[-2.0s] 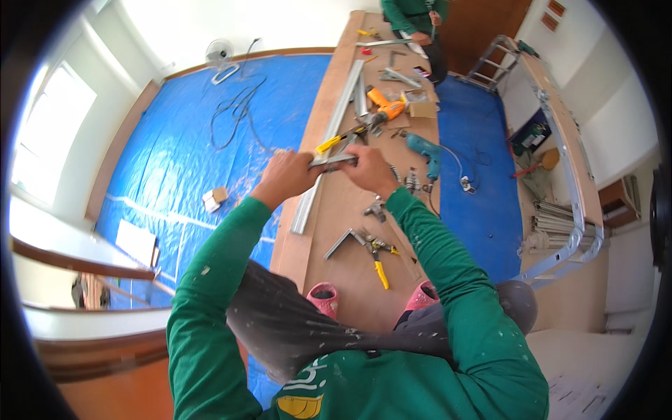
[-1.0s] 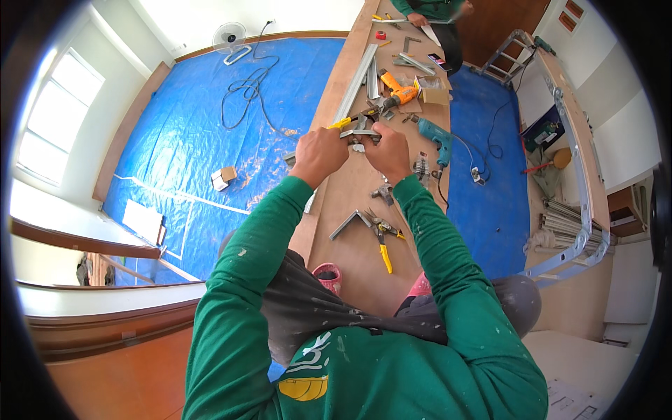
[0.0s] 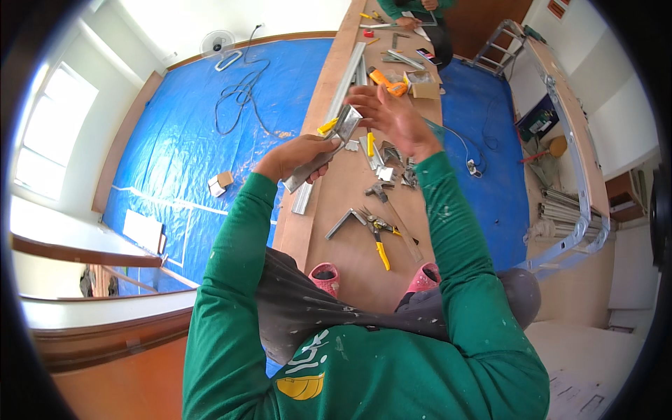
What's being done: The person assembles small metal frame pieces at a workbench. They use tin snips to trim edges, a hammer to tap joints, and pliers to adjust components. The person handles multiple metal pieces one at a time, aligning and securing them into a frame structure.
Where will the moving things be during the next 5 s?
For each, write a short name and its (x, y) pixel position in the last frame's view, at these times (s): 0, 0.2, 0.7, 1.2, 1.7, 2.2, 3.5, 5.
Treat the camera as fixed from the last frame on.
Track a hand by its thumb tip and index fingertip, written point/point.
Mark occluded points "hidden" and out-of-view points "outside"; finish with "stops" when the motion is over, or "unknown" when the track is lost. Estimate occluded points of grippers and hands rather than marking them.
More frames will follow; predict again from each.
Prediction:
short bent silver metal channel: (326, 150) (352, 159) (355, 170) (354, 165) (357, 180) (352, 185) (338, 203) (369, 131)
left hand: (341, 146)/(330, 166) (362, 158)/(354, 170) (367, 165)/(360, 175) (365, 163)/(359, 175) (368, 177)/(358, 189) (363, 186)/(353, 195) (361, 191)/(347, 200) (371, 138)/(371, 150)
right hand: (374, 91)/(350, 99) (387, 77)/(345, 96) (390, 81)/(351, 106) (402, 85)/(361, 98) (371, 101)/(346, 126) (352, 111)/(333, 139) (330, 136)/(320, 143) (389, 109)/(377, 102)

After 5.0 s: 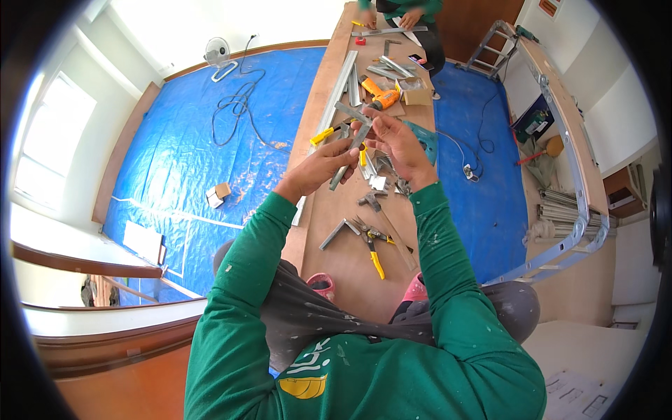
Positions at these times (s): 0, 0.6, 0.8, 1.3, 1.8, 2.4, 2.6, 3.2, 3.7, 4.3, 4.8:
short bent silver metal channel: (357, 142) (350, 143) (344, 141) (277, 133) (261, 187) (275, 230) (274, 231) (274, 227) (273, 225) (255, 220) (255, 181)
wooden-handled claw hammer: hidden hidden hidden (393, 219) (398, 217) (339, 226) (313, 235) (311, 229) (305, 230) (336, 220) (338, 172)
left hand: (359, 148)/(360, 161) (352, 148)/(354, 158) (345, 150)/(340, 157) (281, 142)/(276, 153) (263, 197)/(261, 202) (276, 238)/(273, 235) (276, 239)/(273, 233) (276, 237)/(274, 236) (276, 237)/(273, 236) (257, 217)/(263, 222) (255, 174)/(267, 184)
right hand: (377, 118)/(365, 112) (358, 120)/(352, 121) (346, 127)/(345, 129) (378, 208)/(389, 203) (384, 210)/(392, 207) (308, 217)/(312, 211) (293, 231)/(289, 219) (296, 232)/(288, 217) (293, 232)/(282, 219) (308, 213)/(310, 203) (307, 158)/(309, 150)

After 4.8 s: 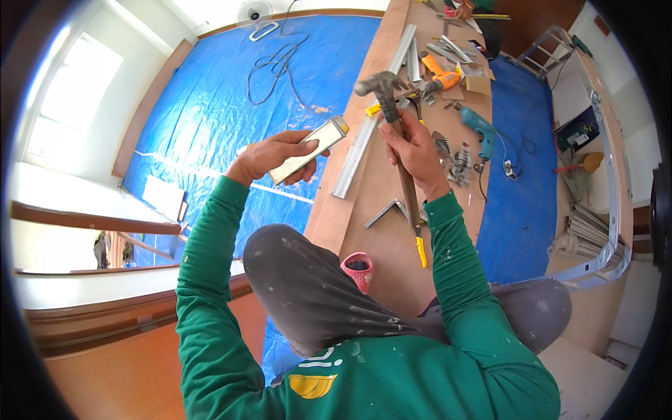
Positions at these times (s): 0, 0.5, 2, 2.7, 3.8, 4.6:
short bent silver metal channel: (313, 148) (369, 133) (422, 132) (403, 128) (412, 128) (412, 134)
wooden-handled claw hammer: (401, 150) (449, 140) (496, 139) (467, 137) (445, 149) (445, 152)
left hand: (316, 140)/(326, 153) (371, 116)/(374, 149) (418, 108)/(442, 129) (386, 107)/(427, 123) (421, 141)/(414, 138) (423, 145)/(415, 153)
right hand: (379, 131)/(381, 121) (414, 140)/(414, 100) (474, 131)/(479, 107) (444, 116)/(444, 97) (431, 117)/(439, 113) (427, 121)/(436, 120)

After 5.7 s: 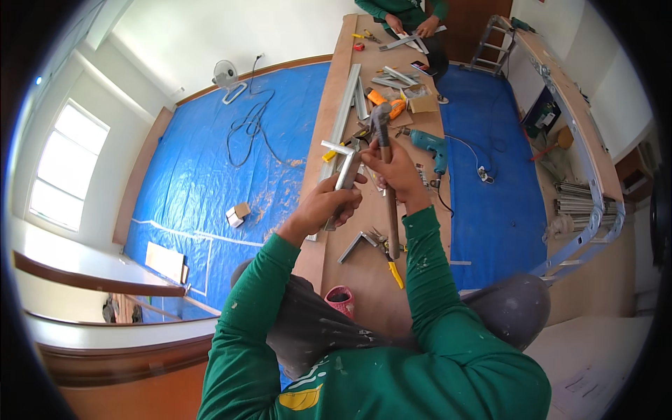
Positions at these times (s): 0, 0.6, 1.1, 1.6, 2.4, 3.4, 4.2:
short bent silver metal channel: (345, 175) (342, 173) (341, 172) (345, 172) (345, 179) (304, 145) (286, 144)
wooden-handled claw hammer: (387, 176) (385, 163) (380, 161) (382, 163) (378, 166) (357, 159) (348, 161)
left hand: (356, 193)/(361, 183) (355, 190)/(366, 181) (354, 189)/(362, 177) (355, 190)/(363, 178) (354, 191)/(361, 190) (318, 156)/(313, 159) (299, 155)/(299, 154)
right hand: (359, 157)/(371, 149) (354, 152)/(367, 133) (349, 155)/(363, 134) (353, 151)/(367, 136) (352, 152)/(362, 142) (345, 149)/(348, 131) (336, 155)/(336, 139)

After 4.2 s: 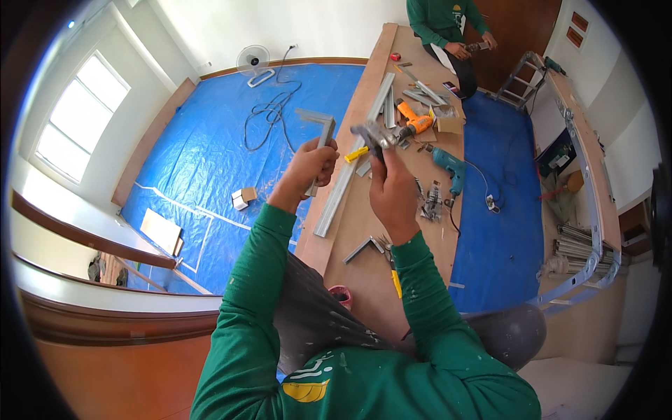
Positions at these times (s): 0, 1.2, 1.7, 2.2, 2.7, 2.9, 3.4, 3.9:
short bent silver metal channel: (324, 139) (308, 132) (319, 149) (356, 175) (360, 174) (359, 159) (331, 155) (335, 153)
wooden-handled claw hammer: (384, 168) (390, 169) (392, 179) (420, 173) (412, 175) (412, 176) (411, 175) (410, 237)
left hand: (335, 152)/(334, 151) (321, 148)/(324, 141) (318, 177)/(337, 166) (346, 199)/(376, 199) (371, 181)/(386, 187) (369, 177)/(360, 170) (337, 164)/(332, 163) (353, 160)/(343, 178)
right hand: (375, 159)/(377, 144) (380, 160)/(387, 146) (378, 152)/(387, 135) (401, 163)/(408, 125) (398, 156)/(400, 149) (393, 154)/(397, 151) (401, 158)/(399, 158) (398, 221)/(399, 211)

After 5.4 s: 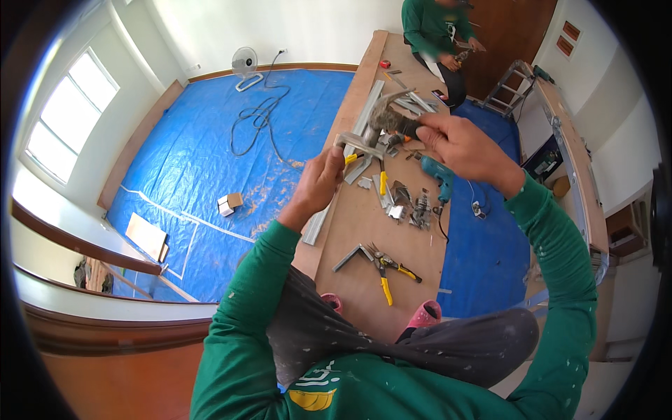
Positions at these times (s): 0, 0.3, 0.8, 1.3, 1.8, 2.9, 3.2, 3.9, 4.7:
short bent silver metal channel: (342, 145) (341, 136) (352, 144) (357, 141) (366, 155) (352, 153) (356, 150) (373, 172) (365, 155)
wooden-handled claw hammer: (441, 136) (516, 92) (496, 141) (492, 157) (458, 177) (405, 246) (408, 244) stops
left hand: (335, 143)/(340, 170) (334, 136)/(343, 167) (344, 144)/(348, 175) (352, 145)/(351, 175) (359, 152)/(349, 179) (360, 160)/(358, 170) (364, 172)/(356, 169) (372, 189)/(367, 177) (375, 174)/(370, 174)
right hand: (427, 115)/(423, 115) (495, 56)/(483, 60) (482, 102)/(471, 110) (468, 132)/(463, 140) (455, 148)/(452, 148) (394, 241)/(392, 236) (401, 238)/(398, 233) (382, 168)/(385, 159) (404, 191)/(402, 146)

